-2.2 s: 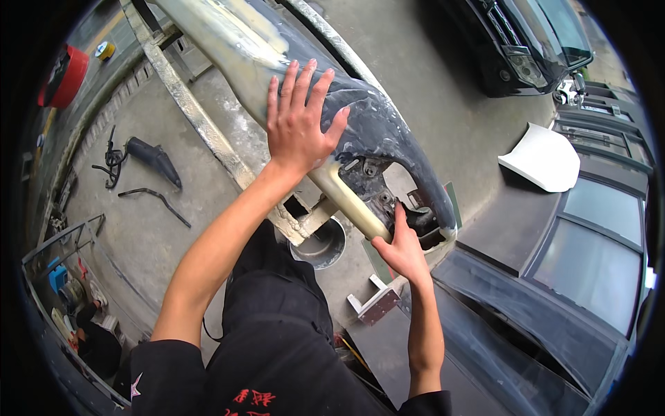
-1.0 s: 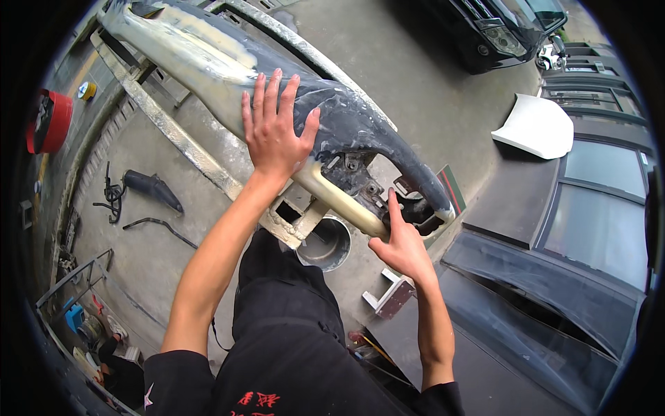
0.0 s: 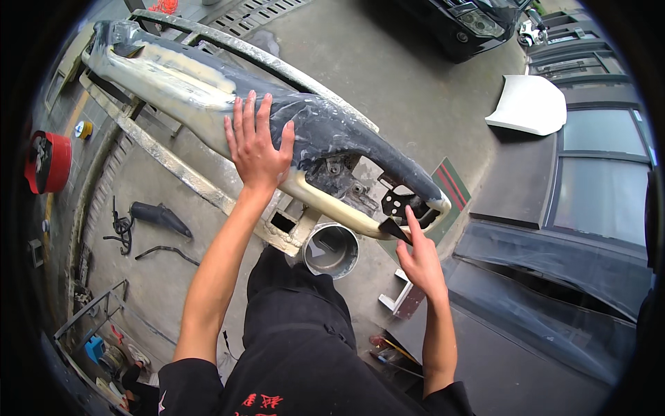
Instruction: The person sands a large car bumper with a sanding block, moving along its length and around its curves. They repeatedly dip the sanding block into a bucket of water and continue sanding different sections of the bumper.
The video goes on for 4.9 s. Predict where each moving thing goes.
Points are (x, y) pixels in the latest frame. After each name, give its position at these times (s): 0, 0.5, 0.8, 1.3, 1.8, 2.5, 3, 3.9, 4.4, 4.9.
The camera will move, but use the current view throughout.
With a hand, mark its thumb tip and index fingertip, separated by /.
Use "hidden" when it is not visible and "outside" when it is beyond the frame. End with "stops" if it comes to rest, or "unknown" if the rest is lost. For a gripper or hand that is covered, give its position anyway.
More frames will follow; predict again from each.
sanding block wrapped in black sandpaper: (395, 230) (353, 230) (404, 243) (366, 236) (383, 237) (408, 234) (408, 237) (343, 229) (350, 223) (389, 225)
left hand: (288, 124)/(268, 95) (282, 122)/(264, 93) (281, 123)/(262, 94) (281, 122)/(263, 94) (280, 122)/(262, 93) (280, 122)/(263, 93) (271, 115)/(254, 90) (257, 106)/(241, 84) (264, 112)/(258, 81) (285, 118)/(287, 80)
right hand: (401, 243)/(407, 208) (339, 244)/(355, 219) (389, 246)/(399, 232) (349, 243)/(362, 224) (370, 242)/(379, 226) (398, 241)/(405, 227) (394, 238)/(406, 225) (325, 237)/(346, 220) (330, 227)/(351, 211) (382, 216)/(404, 226)

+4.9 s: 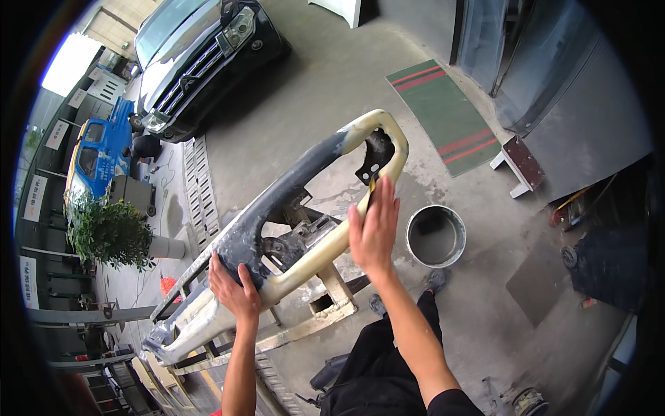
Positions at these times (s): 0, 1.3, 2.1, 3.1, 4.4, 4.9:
sanding block wrapped in black sandpaper: (369, 200) (355, 225) (365, 211) (381, 196) (349, 249) (339, 262)
left hand: (239, 264)/(213, 252) (238, 264)/(212, 252) (232, 269)/(207, 257) (232, 271)/(206, 259) (252, 260)/(221, 247) (254, 260)/(220, 248)
right hand: (351, 207)/(382, 178) (324, 255)/(340, 204) (342, 264)/(351, 205) (362, 242)/(370, 188) (322, 291)/(328, 238) (344, 303)/(325, 271)

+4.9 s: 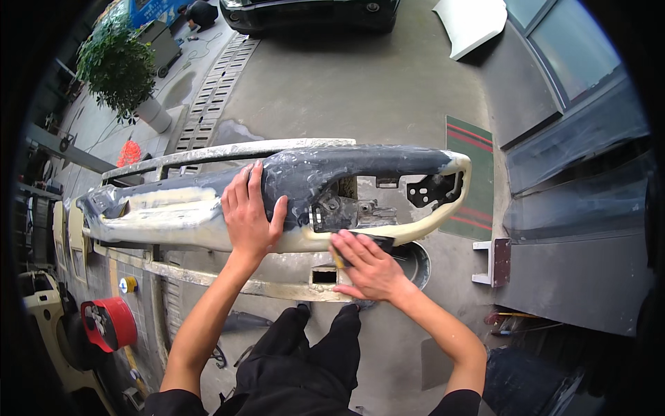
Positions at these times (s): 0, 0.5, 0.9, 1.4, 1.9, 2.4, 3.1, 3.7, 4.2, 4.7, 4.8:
sanding block wrapped in black sandpaper: (356, 250) (336, 255) (333, 243) (354, 242) (365, 255) (421, 234) (427, 240) (434, 231) (459, 207) (469, 213) (445, 226)
left hand: (283, 198)/(258, 163) (277, 197)/(252, 164) (283, 193)/(256, 160) (281, 193)/(253, 162) (277, 194)/(251, 163) (269, 198)/(244, 166) (268, 196)/(244, 164) (260, 199)/(236, 167) (256, 193)/(234, 163) (267, 191)/(246, 158) (265, 192)/(245, 160)
right hand: (336, 287)/(338, 249) (331, 293)/(334, 266) (317, 291)/(308, 245) (346, 288)/(329, 248) (360, 288)/(353, 255) (398, 278)/(405, 234) (390, 291)/(419, 228) (414, 248)/(438, 215) (463, 193)/(459, 198) (479, 201)/(471, 203) (450, 212)/(447, 213)

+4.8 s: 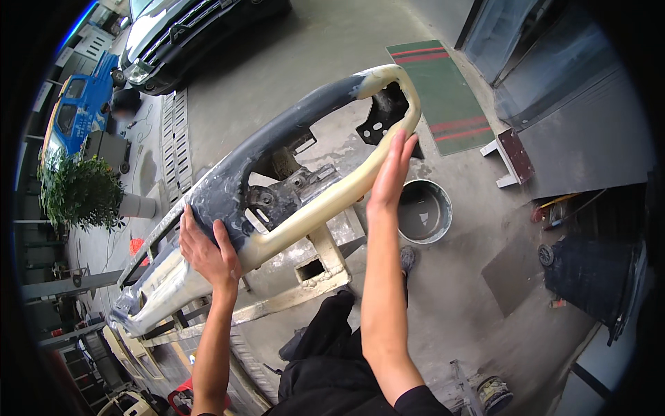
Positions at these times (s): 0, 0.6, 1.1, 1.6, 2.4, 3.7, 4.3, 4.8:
sanding block wrapped in black sandpaper: (415, 149) (400, 155) (381, 170) (321, 208) (307, 217) (254, 255) (246, 258) (243, 262)
left hand: (217, 221)/(185, 205) (217, 222)/(187, 206) (208, 226)/(181, 211) (215, 223)/(185, 205) (202, 242)/(196, 210) (201, 241)/(205, 231) (201, 240)/(203, 239) (202, 282)/(193, 259)
right hand: (404, 131)/(413, 135) (372, 136)/(398, 141) (331, 160)/(385, 155) (260, 204)/(330, 190) (246, 210)/(314, 203) (217, 250)/(272, 229) (209, 261)/(255, 234) (214, 266)/(257, 240)

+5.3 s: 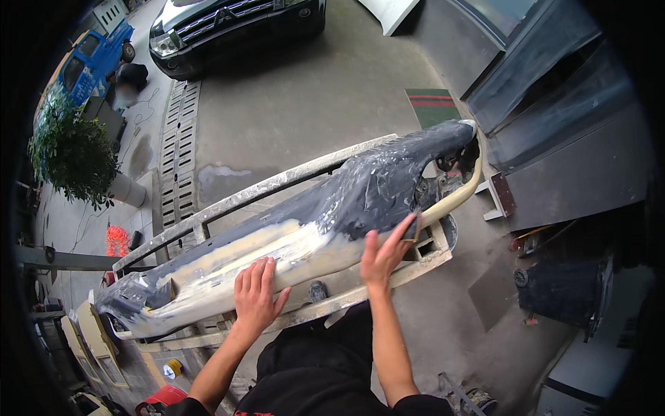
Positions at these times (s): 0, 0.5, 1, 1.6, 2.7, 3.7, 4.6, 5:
sanding block wrapped in black sandpaper: (410, 228) (468, 195) (420, 223) (355, 256) (338, 289) (430, 248) (412, 250) (477, 219)
left hand: (286, 287)/(270, 258) (294, 284)/(274, 257) (293, 285)/(274, 258) (298, 283)/(277, 256) (250, 302)/(227, 284) (200, 290)/(183, 274) (178, 314)/(160, 302) (282, 271)/(258, 262)
right hand: (373, 229)/(415, 215) (447, 188)/(470, 189) (400, 216)/(430, 209) (327, 253)/(373, 237) (327, 296)/(348, 266) (427, 246)/(428, 242) (416, 251)/(412, 243) (477, 214)/(472, 203)

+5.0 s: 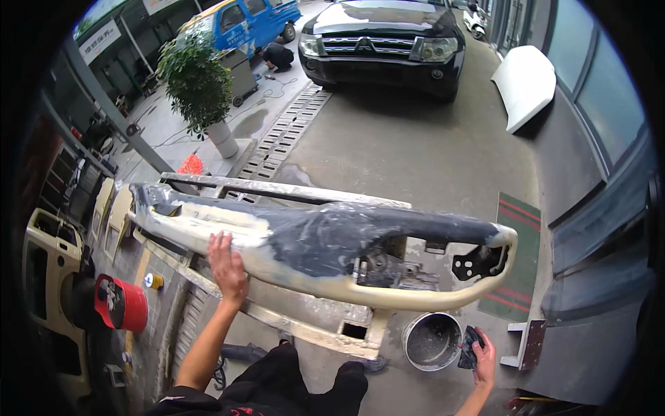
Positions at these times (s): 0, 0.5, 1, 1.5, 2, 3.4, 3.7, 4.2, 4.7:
sanding block wrapped in black sandpaper: (471, 347) (251, 237) (237, 229) (280, 267) (230, 254) (260, 257) (241, 269) (307, 289) (285, 279)
loose dark sandpaper sheet: (166, 209) (166, 209) (169, 208) (155, 184) (146, 182) (213, 211) stops
left hand: (237, 253)/(229, 235) (225, 257)/(218, 234) (196, 216)/(194, 201) (154, 184)/(158, 173) (149, 185)/(150, 172) (152, 190)/(155, 182) (151, 188)/(155, 185) stops
right hand: (474, 343)/(477, 328) (258, 240)/(251, 236) (243, 245)/(232, 226) (258, 275)/(278, 253) (214, 251)/(245, 247) (238, 262)/(271, 248) (222, 277)/(246, 256) (275, 310)/(293, 273) (261, 309)/(270, 266)

